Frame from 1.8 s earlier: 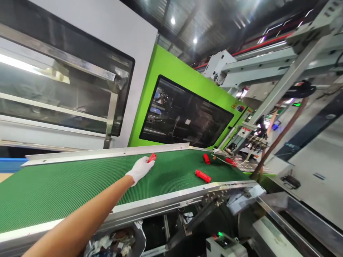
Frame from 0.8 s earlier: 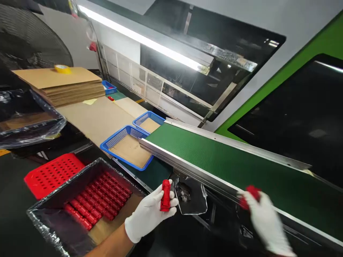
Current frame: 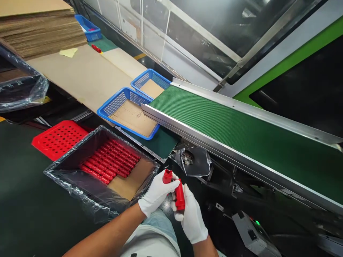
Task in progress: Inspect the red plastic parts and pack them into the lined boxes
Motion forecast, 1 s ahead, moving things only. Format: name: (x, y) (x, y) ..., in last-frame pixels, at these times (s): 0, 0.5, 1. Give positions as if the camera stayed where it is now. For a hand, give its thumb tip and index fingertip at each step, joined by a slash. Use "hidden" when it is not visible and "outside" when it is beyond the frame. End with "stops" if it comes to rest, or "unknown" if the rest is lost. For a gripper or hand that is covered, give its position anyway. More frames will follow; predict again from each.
red plastic part: (168, 178) (168, 176) (160, 176)
red plastic part: (180, 196) (180, 187) (179, 188)
left hand: (179, 182)/(176, 180) (179, 180)/(176, 176) (171, 175)/(167, 172)
right hand: (185, 183)/(174, 193) (175, 191)/(179, 176) (177, 194)/(182, 181)

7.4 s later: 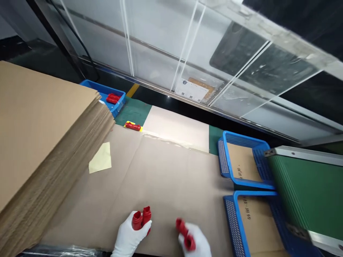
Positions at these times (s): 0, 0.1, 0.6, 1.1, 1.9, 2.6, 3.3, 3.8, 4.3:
red plastic part: (137, 221) (136, 222) (142, 221) (164, 201) outside outside outside outside outside
red plastic part: (190, 243) (199, 211) (210, 198) (208, 195) (211, 210) stops
red plastic part: (146, 218) (146, 219) (152, 221) (167, 209) outside outside outside outside outside
red plastic part: (182, 228) (193, 202) (197, 196) stops
left hand: (148, 220)/(142, 221) (149, 220)/(141, 223) (155, 222)/(144, 222) (170, 212)/(162, 208) outside outside outside outside outside
right hand: (182, 230)/(182, 227) (195, 208)/(195, 207) (207, 198)/(207, 199) (214, 199)/(217, 192) outside outside outside outside outside

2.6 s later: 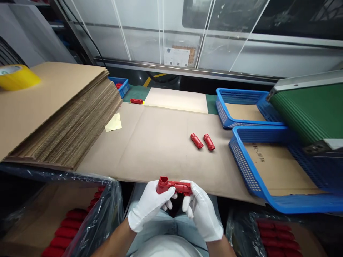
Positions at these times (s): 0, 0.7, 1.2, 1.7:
left hand: (178, 187)/(175, 195) (177, 181)/(175, 189) (176, 179)/(174, 186) (173, 175)/(171, 182)
right hand: (193, 181)/(179, 183) (193, 181)/(182, 197) (192, 179)/(180, 188) (188, 181)/(182, 183)

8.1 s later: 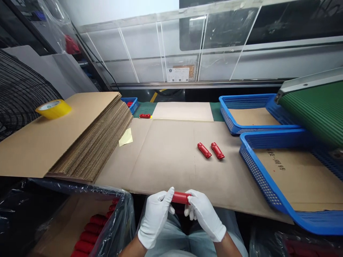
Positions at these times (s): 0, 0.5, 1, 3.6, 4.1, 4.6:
red plastic part: (181, 198) (181, 194) (180, 193) (93, 213) hidden hidden
red plastic part: (204, 150) (204, 150) (204, 150) (204, 150) (204, 150) (198, 155)
left hand: (172, 188)/(172, 208) (173, 188)/(177, 192) (171, 192)/(174, 186) (96, 206)/(96, 209) unknown
right hand: (187, 195)/(183, 201) (191, 204)/(182, 194) (186, 199)/(183, 186) unknown

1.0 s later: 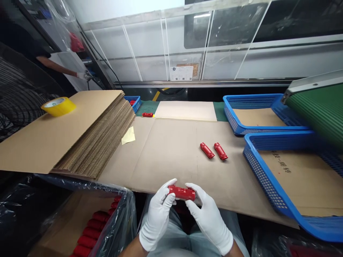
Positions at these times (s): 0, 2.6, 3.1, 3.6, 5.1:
red plastic part: (182, 193) (95, 210) hidden hidden hidden
red plastic part: (207, 151) (207, 151) (207, 151) (200, 155) (189, 197)
left hand: (173, 192)/(176, 185) (98, 203)/(98, 206) unknown

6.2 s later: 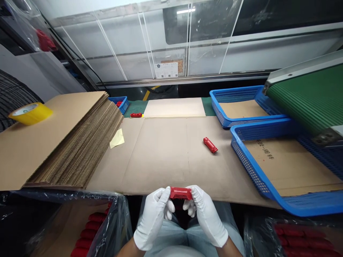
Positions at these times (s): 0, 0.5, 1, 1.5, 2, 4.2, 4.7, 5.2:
red plastic part: (181, 193) (180, 193) (178, 198) (177, 201) (178, 200) hidden outside hidden
left hand: (169, 186)/(170, 204) (168, 187)/(170, 203) (166, 189)/(167, 195) (166, 186)/(164, 203) (167, 185)/(161, 203) unknown

